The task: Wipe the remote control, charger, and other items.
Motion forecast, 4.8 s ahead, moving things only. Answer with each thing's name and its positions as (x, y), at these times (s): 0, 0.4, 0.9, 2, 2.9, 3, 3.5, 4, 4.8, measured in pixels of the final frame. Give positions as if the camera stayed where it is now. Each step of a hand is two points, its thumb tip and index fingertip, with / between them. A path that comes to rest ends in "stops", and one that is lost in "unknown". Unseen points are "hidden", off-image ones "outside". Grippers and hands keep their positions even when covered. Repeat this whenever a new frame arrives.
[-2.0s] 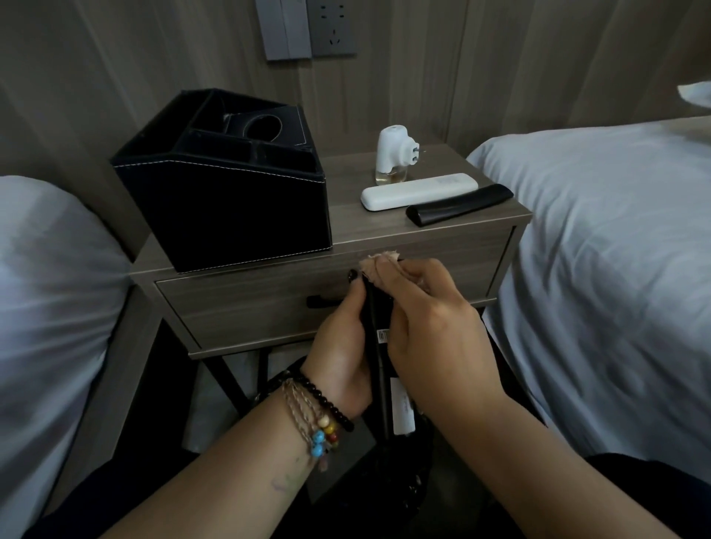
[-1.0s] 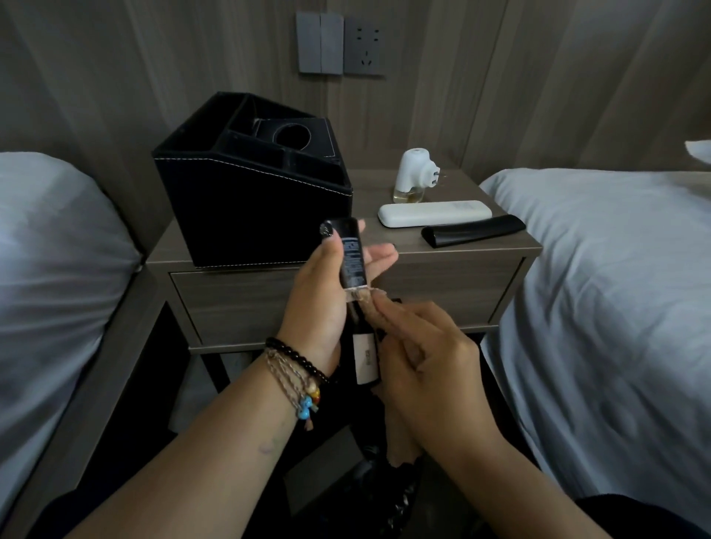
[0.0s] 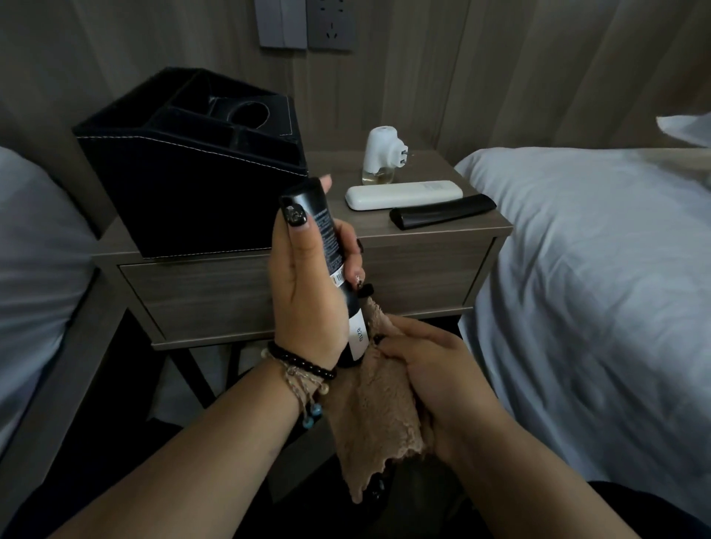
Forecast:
black remote control with white labels: (336, 276) (308, 268) (304, 302) (268, 291) (298, 282) (304, 281) (362, 335) (351, 330) (345, 322)
beige cleaning cloth: (375, 409) (353, 409) (347, 435) (322, 422) (329, 385) (319, 307) (364, 272) (347, 266) (396, 337)
left hand: (298, 214)/(333, 185) (265, 205)/(299, 178) (266, 225)/(315, 234) (198, 216)/(266, 206) (255, 224)/(298, 230) (268, 218)/(302, 225) (345, 276)/(386, 266) (343, 271)/(381, 258) (360, 311)/(381, 278)
right hand: (379, 349)/(357, 325) (357, 340)/(333, 319) (339, 342)/(311, 296) (324, 346)/(293, 302) (345, 333)/(317, 288) (341, 333)/(319, 295) (392, 292)/(375, 255) (374, 290)/(355, 252) (404, 294)/(373, 261)

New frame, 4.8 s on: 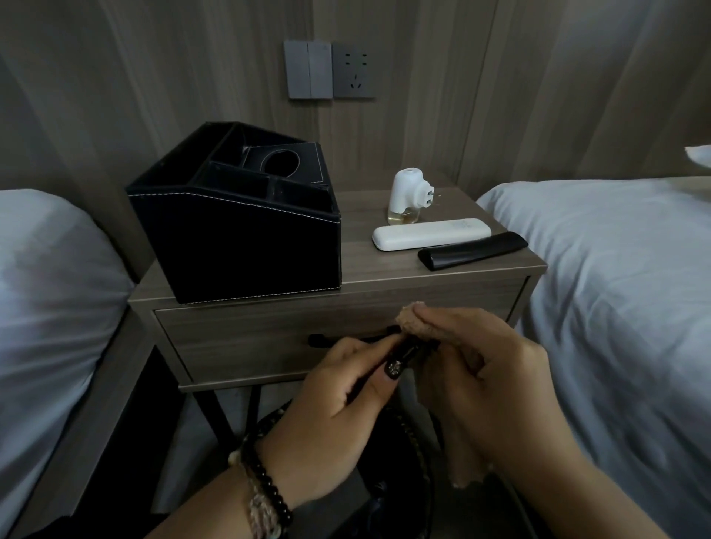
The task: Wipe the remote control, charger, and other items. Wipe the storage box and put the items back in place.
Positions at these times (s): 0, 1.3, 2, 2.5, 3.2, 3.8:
black remote control with white labels: (380, 372) (407, 259) (343, 256) (354, 251) (356, 233) (356, 233)
beige cleaning cloth: (435, 391) (450, 402) (504, 351) (491, 367) (377, 395) (356, 390)
black leather storage box: (242, 214) (242, 214) (242, 214) (242, 214) (244, 206) (175, 225)
left hand: (400, 365)/(419, 328) (378, 162)/(426, 182) (371, 202)/(356, 201) (379, 197)/(375, 212) (345, 249)/(309, 216) (261, 296)/(182, 260)
right hand: (441, 343)/(410, 310) (442, 371)/(450, 351) (489, 322)/(528, 315) (495, 332)/(496, 320) (363, 337)/(355, 340) (380, 340)/(339, 287)

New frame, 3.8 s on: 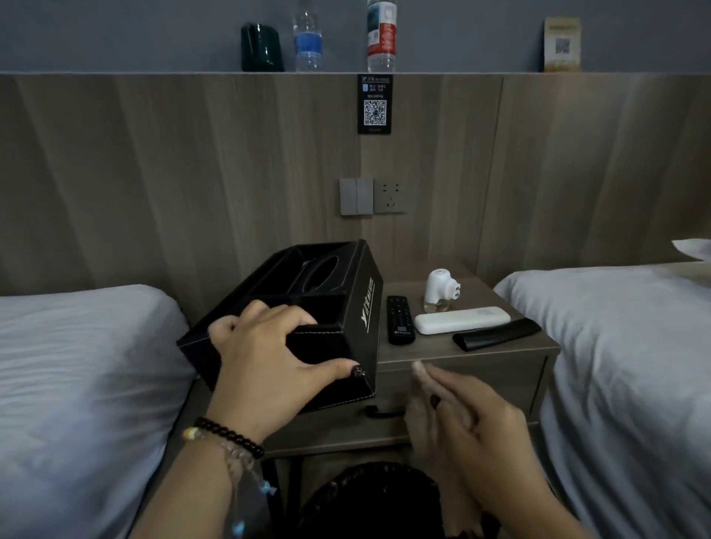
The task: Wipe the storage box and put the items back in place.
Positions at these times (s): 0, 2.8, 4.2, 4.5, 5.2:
beige cleaning cloth: (428, 439) (369, 256) (276, 242) (282, 234) (348, 374)
black leather storage box: (298, 322) hidden hidden (245, 335) (244, 352)
right hand: (440, 403)/(412, 365) (323, 214)/(309, 216) (290, 238)/(275, 232) (292, 228)/(279, 226) (331, 300)/(304, 276)

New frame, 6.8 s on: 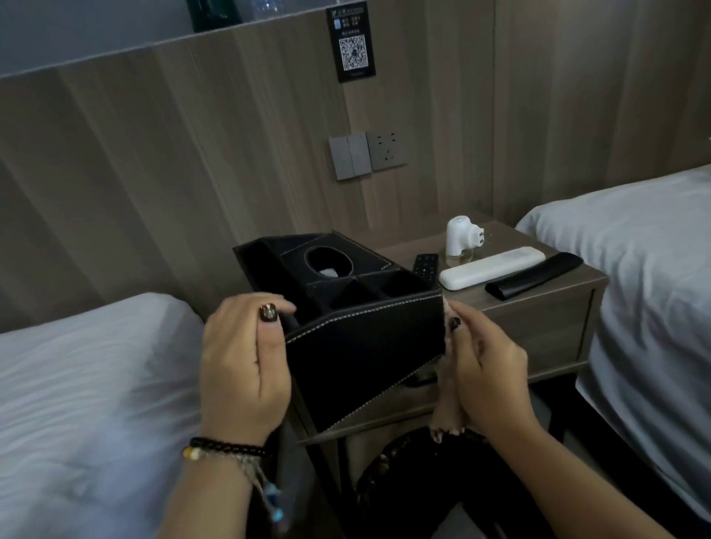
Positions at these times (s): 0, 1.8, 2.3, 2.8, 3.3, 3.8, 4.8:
beige cleaning cloth: (448, 383) (381, 253) (404, 282) (421, 304) (436, 323) (379, 469) (418, 369)
black leather storage box: (347, 322) (286, 334) (295, 335) (302, 337) (309, 339) (318, 329) (279, 337)
left hand: (266, 306)/(291, 307) (207, 291)/(277, 330) unknown
right hand: (460, 328)/(439, 302) (405, 291)/(373, 253) unknown

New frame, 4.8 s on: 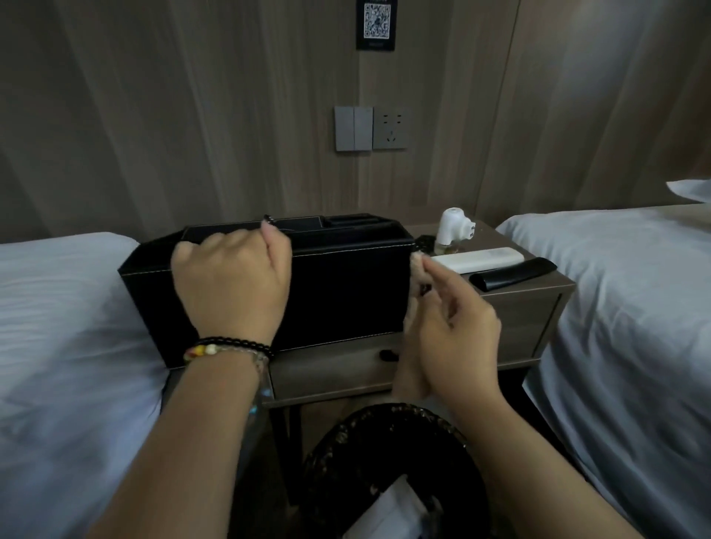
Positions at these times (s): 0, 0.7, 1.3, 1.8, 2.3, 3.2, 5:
beige cleaning cloth: (412, 339) (410, 309) (360, 336) (282, 223) (273, 286) (418, 208) hidden
black leather storage box: (278, 289) (309, 280) (322, 280) (349, 268) (322, 257) (289, 262) hidden
left hand: (252, 220)/(250, 270) (203, 222)/(233, 233) (241, 208)/(231, 263) (207, 185)/(212, 223) (158, 190)/(162, 218) (140, 216)/(148, 222) unknown
right hand: (432, 293)/(421, 254) (430, 268)/(420, 233) (376, 291)/(351, 248) (284, 273)/(246, 233) (236, 341)/(207, 319) (435, 256)/(396, 205) unknown

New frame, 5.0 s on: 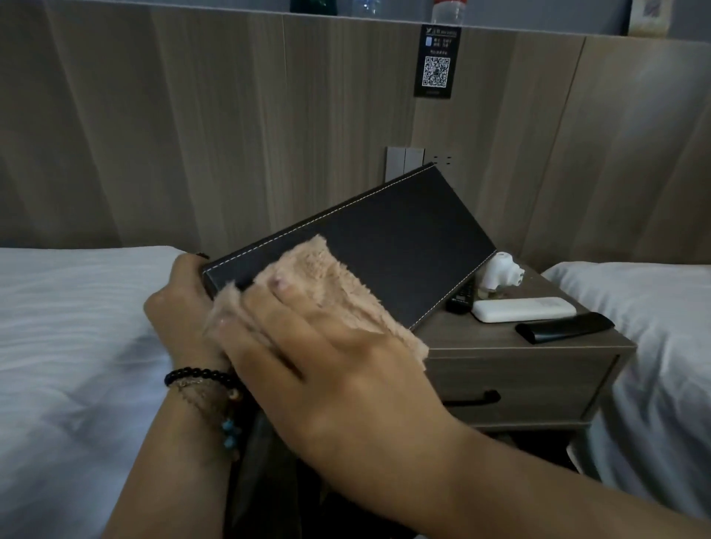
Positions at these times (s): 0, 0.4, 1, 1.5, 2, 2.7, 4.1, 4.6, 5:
beige cleaning cloth: hidden (425, 214) (480, 394) (493, 425) (525, 429) (516, 427) (554, 272) (565, 299) (506, 354)
black leather storage box: hidden hidden (336, 291) (375, 300) (409, 292) (428, 304) (466, 300) (473, 297) (483, 291)

